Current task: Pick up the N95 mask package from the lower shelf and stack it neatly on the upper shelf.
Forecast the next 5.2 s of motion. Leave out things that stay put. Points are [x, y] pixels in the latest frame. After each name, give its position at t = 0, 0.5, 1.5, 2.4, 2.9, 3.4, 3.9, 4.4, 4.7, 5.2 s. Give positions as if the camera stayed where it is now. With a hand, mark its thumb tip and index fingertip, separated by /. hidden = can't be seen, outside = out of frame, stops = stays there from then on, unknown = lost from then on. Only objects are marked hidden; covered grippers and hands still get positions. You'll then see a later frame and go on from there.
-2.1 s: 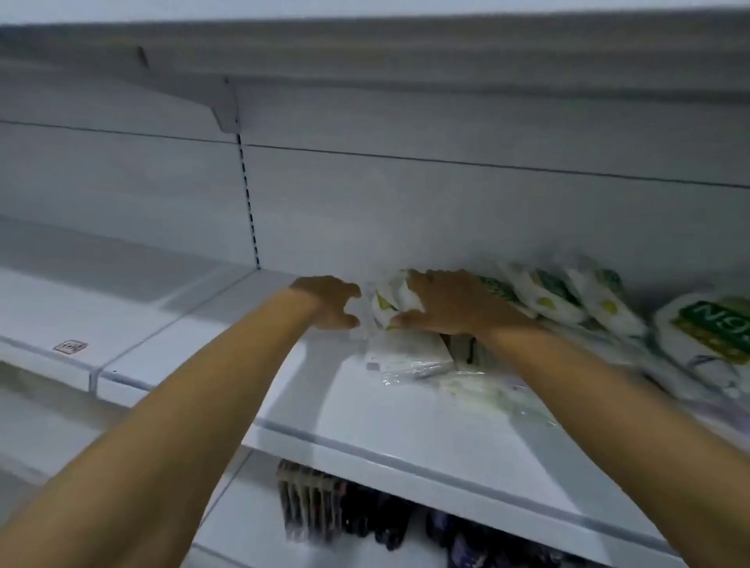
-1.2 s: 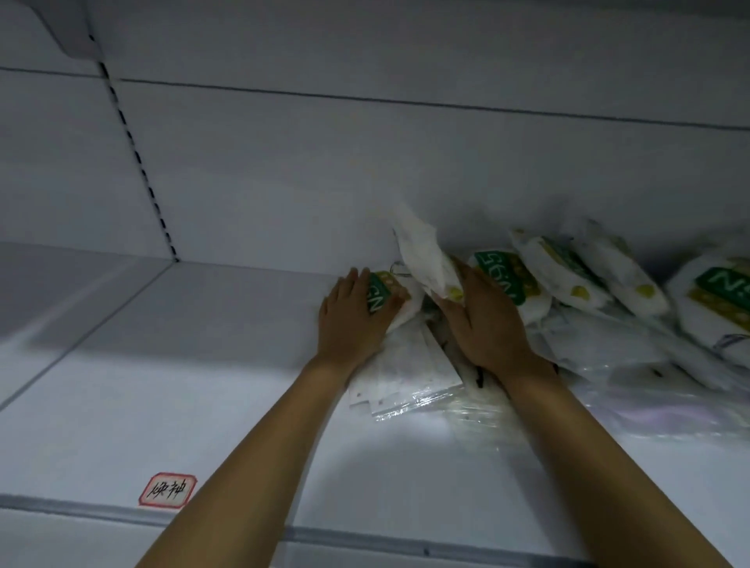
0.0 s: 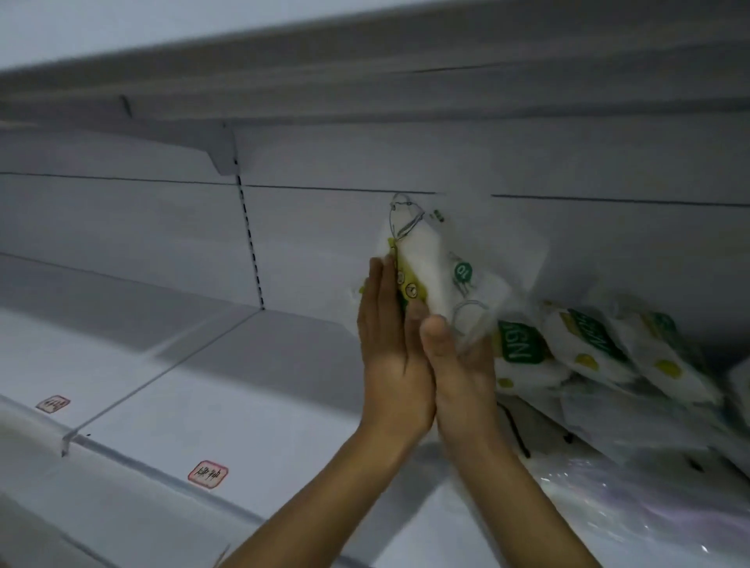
white N95 mask pack with green label: [418, 272] [24, 437] outside outside outside outside outside outside outside outside
white N95 mask pack with green label: [478, 290] [271, 383] outside outside outside outside outside outside stops
left hand: [421, 306]/[406, 254] [167, 408]/[126, 336] outside outside outside outside outside outside outside outside
right hand: [405, 302]/[424, 288] [203, 417]/[239, 378] outside outside outside outside outside outside outside outside

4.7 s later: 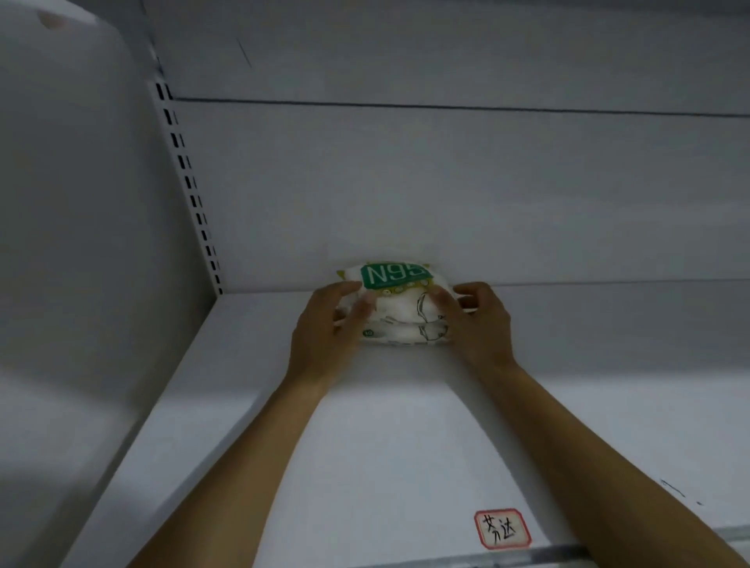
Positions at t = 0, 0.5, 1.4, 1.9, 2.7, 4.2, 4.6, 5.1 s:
white N95 mask pack with green label: [396, 295] [394, 295] [431, 298] stops
left hand: [378, 298]/[362, 283] [339, 311]/[343, 276] [450, 295]/[424, 237] outside outside outside outside outside
right hand: [435, 287]/[452, 288] [429, 293]/[461, 254] [473, 351]/[489, 282] outside unknown

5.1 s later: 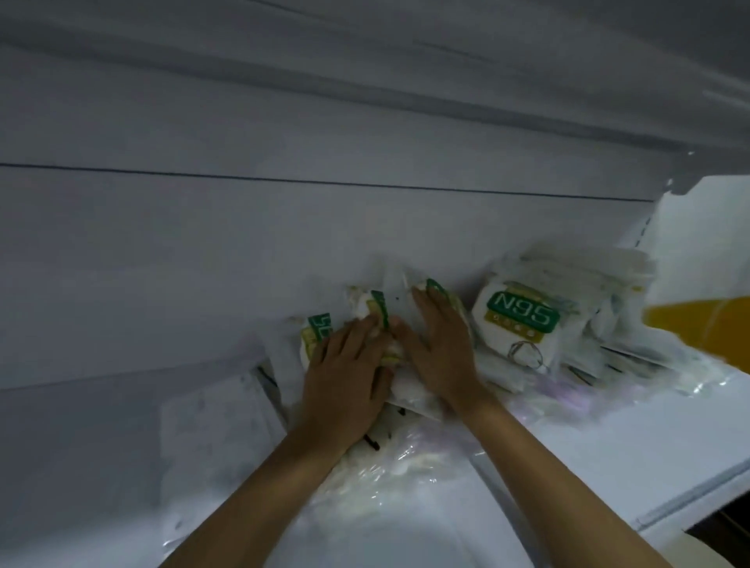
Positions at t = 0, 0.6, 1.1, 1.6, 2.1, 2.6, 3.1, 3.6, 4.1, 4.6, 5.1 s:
white N95 mask pack with green label: [373, 310] [407, 315] [541, 278] [549, 351] hidden hidden hidden hidden hidden hidden hidden
white N95 mask pack with green label: [431, 300] [435, 298] [554, 284] [502, 444] hidden hidden hidden hidden hidden hidden hidden
left hand: [383, 369]/[384, 342] [385, 332]/[388, 319] [542, 242]/[558, 224] [460, 332]/[402, 307] unknown
right hand: [393, 317]/[414, 290] [439, 299]/[428, 291] [529, 303]/[505, 256] [541, 359]/[497, 331] unknown

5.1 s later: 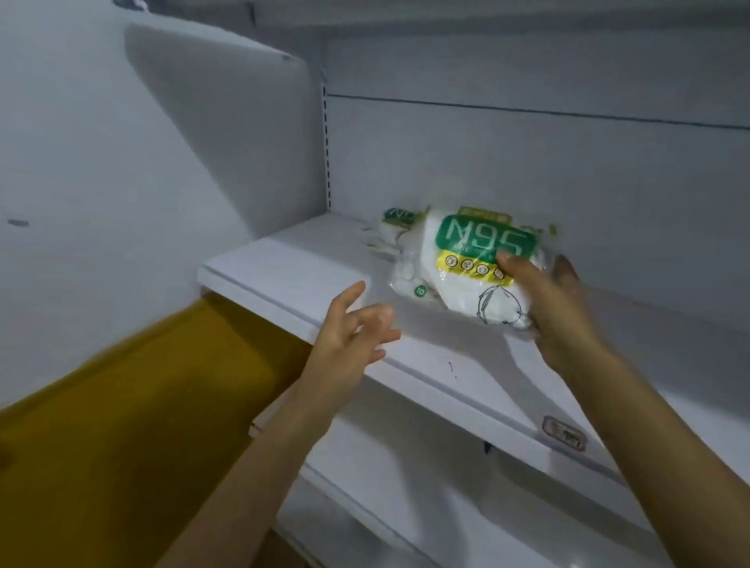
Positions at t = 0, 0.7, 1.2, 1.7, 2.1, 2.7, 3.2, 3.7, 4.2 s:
white N95 mask pack with green label: [373, 339] [456, 262] [432, 250] [432, 250] hidden hidden hidden hidden hidden
left hand: [408, 306]/[378, 278] [422, 265]/[422, 232] [424, 264]/[421, 240] [420, 258]/[427, 221] [538, 277]/[546, 240] unknown
right hand: [497, 255]/[518, 247] [492, 250]/[530, 247] [497, 243]/[546, 229] [451, 243]/[480, 226] [564, 329]/[604, 303] unknown

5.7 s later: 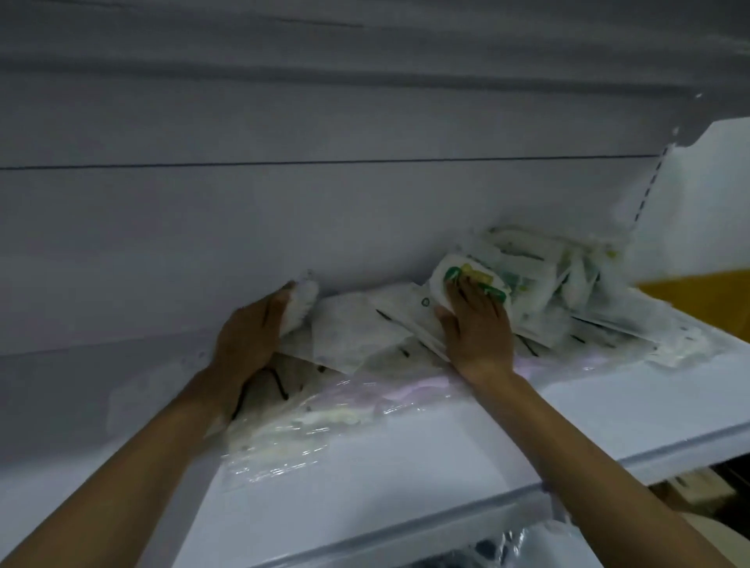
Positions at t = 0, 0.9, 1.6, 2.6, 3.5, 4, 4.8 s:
white N95 mask pack with green label: [295, 305] [355, 349] [374, 349] hidden hidden hidden hidden
white N95 mask pack with green label: [471, 285] [398, 309] [354, 269] hidden hidden hidden hidden
left hand: [280, 291]/[288, 289] [393, 366]/[386, 361] [398, 328]/[351, 289] unknown
right hand: [441, 307]/[449, 291] [384, 356]/[365, 307] [346, 322]/[350, 241] unknown

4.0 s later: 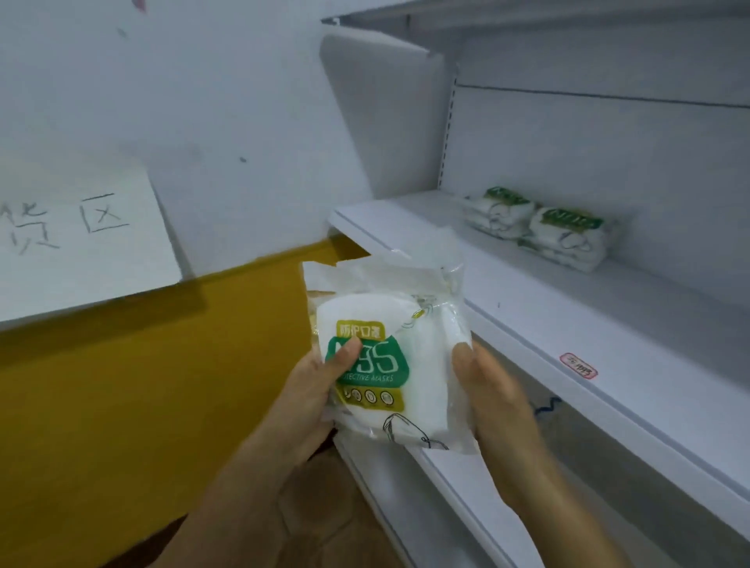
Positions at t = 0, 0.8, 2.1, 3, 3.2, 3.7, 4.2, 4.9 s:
white N95 mask pack with green label: [377, 365] [477, 155] [485, 176] [502, 182] hidden hidden hidden hidden
white N95 mask pack with green label: [455, 340] [608, 149] [550, 212] [557, 198] hidden hidden hidden hidden
left hand: [360, 341]/[376, 338] [471, 164]/[476, 173] [516, 205]/[524, 206] [743, 281]/outside outside unknown
right hand: [445, 335]/[424, 341] [652, 164]/[641, 164] [543, 209]/[573, 202] outside unknown

